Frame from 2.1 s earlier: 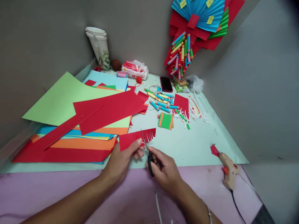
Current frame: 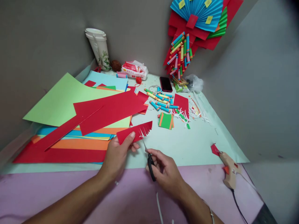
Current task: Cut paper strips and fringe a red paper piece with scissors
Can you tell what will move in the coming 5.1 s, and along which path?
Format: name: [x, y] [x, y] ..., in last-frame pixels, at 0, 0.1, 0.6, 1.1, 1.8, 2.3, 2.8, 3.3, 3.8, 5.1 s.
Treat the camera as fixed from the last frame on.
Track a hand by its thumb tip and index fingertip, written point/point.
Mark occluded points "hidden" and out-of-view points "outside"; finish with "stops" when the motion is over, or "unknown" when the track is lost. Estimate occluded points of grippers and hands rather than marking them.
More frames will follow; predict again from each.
fringed red paper piece: [135, 132] [135, 132] [135, 132] [135, 131] [135, 131] [135, 132] [135, 131] [137, 134] [138, 135] [141, 135]
left hand: [135, 133]/[137, 145] [135, 134]/[136, 145] [135, 134]/[136, 146] [135, 134]/[136, 145] [135, 133]/[137, 146] [135, 133]/[136, 144] [135, 133]/[136, 145] [137, 135]/[138, 148] [138, 135]/[138, 150] [139, 138]/[138, 139]

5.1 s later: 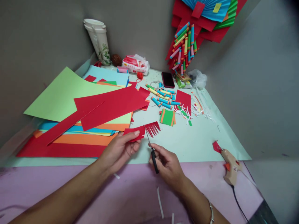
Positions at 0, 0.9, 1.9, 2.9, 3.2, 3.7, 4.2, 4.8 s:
fringed red paper piece: [142, 131] [131, 124] [136, 128] [136, 127] [137, 129] [139, 131] [142, 134] [142, 133]
left hand: [140, 134]/[139, 135] [132, 127]/[133, 140] [136, 129]/[137, 143] [136, 129]/[137, 142] [137, 130]/[138, 144] [139, 131]/[139, 146] [143, 135]/[142, 150] [144, 136]/[142, 142]
right hand: [151, 160]/[148, 146] [148, 166]/[144, 152] [148, 165]/[146, 151] [149, 163]/[145, 150] [148, 163]/[145, 150] [150, 162]/[146, 148] [149, 162]/[148, 146] [150, 160]/[147, 146]

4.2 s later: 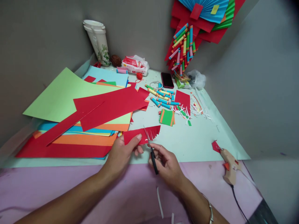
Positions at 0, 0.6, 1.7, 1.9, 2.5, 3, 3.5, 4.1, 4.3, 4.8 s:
fringed red paper piece: [142, 134] [142, 133] [132, 126] [134, 128] [136, 128] [136, 128] [140, 132] [142, 135] stops
left hand: [142, 135]/[141, 150] [143, 136]/[141, 142] [133, 128]/[133, 140] [135, 130]/[136, 142] [136, 130]/[137, 144] [136, 130]/[138, 145] [140, 133]/[140, 147] [142, 135]/[142, 151] [143, 135]/[142, 150] [143, 136]/[141, 144]
right hand: [149, 162]/[147, 146] [150, 160]/[147, 146] [147, 167]/[144, 152] [147, 166]/[144, 151] [147, 164]/[144, 151] [148, 164]/[145, 150] [149, 163]/[146, 149] [149, 162]/[146, 148] stops

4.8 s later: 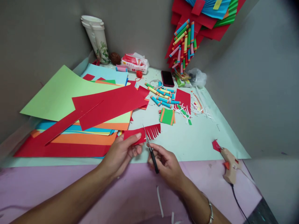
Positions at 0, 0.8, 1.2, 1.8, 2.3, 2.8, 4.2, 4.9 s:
fringed red paper piece: [142, 134] [134, 126] [135, 126] [137, 128] [136, 127] [140, 132] [142, 134] [136, 126]
black-handled scissors: [151, 149] [150, 156] [150, 155] [150, 154] [150, 154] [150, 152] [150, 150] [150, 154]
left hand: [143, 135]/[141, 143] [136, 128]/[136, 139] [136, 128]/[137, 141] [137, 129]/[138, 144] [137, 130]/[138, 143] [141, 132]/[141, 148] [143, 135]/[143, 144] [136, 129]/[136, 141]
right hand: [150, 160]/[146, 146] [149, 165]/[144, 152] [148, 166]/[145, 151] [147, 166]/[145, 150] [149, 163]/[144, 149] [147, 163]/[145, 149] [150, 160]/[146, 146] [148, 167]/[144, 151]

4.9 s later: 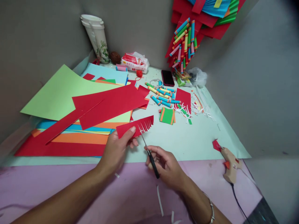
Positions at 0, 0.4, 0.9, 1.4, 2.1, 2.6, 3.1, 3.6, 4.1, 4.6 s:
fringed red paper piece: [135, 126] [136, 126] [137, 127] [137, 127] [139, 130] [142, 133] [141, 132] [143, 135] [144, 134] [137, 127]
left hand: [136, 129]/[136, 140] [136, 128]/[137, 141] [137, 129]/[138, 144] [137, 129]/[138, 143] [139, 131]/[139, 146] [142, 133]/[141, 148] [142, 133]/[140, 148] [143, 135]/[142, 149] [145, 135]/[142, 142] [139, 129]/[138, 139]

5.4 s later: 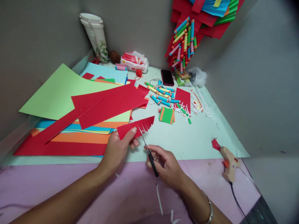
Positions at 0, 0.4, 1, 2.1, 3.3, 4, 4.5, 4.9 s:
fringed red paper piece: [136, 126] [136, 126] [136, 127] [137, 127] [139, 130] [142, 132] stops
left hand: [137, 128]/[138, 142] [137, 128]/[138, 143] [137, 128]/[138, 143] [137, 128]/[138, 143] [140, 130]/[140, 145] [143, 133]/[142, 149] [143, 133]/[142, 147] [143, 133]/[141, 142]

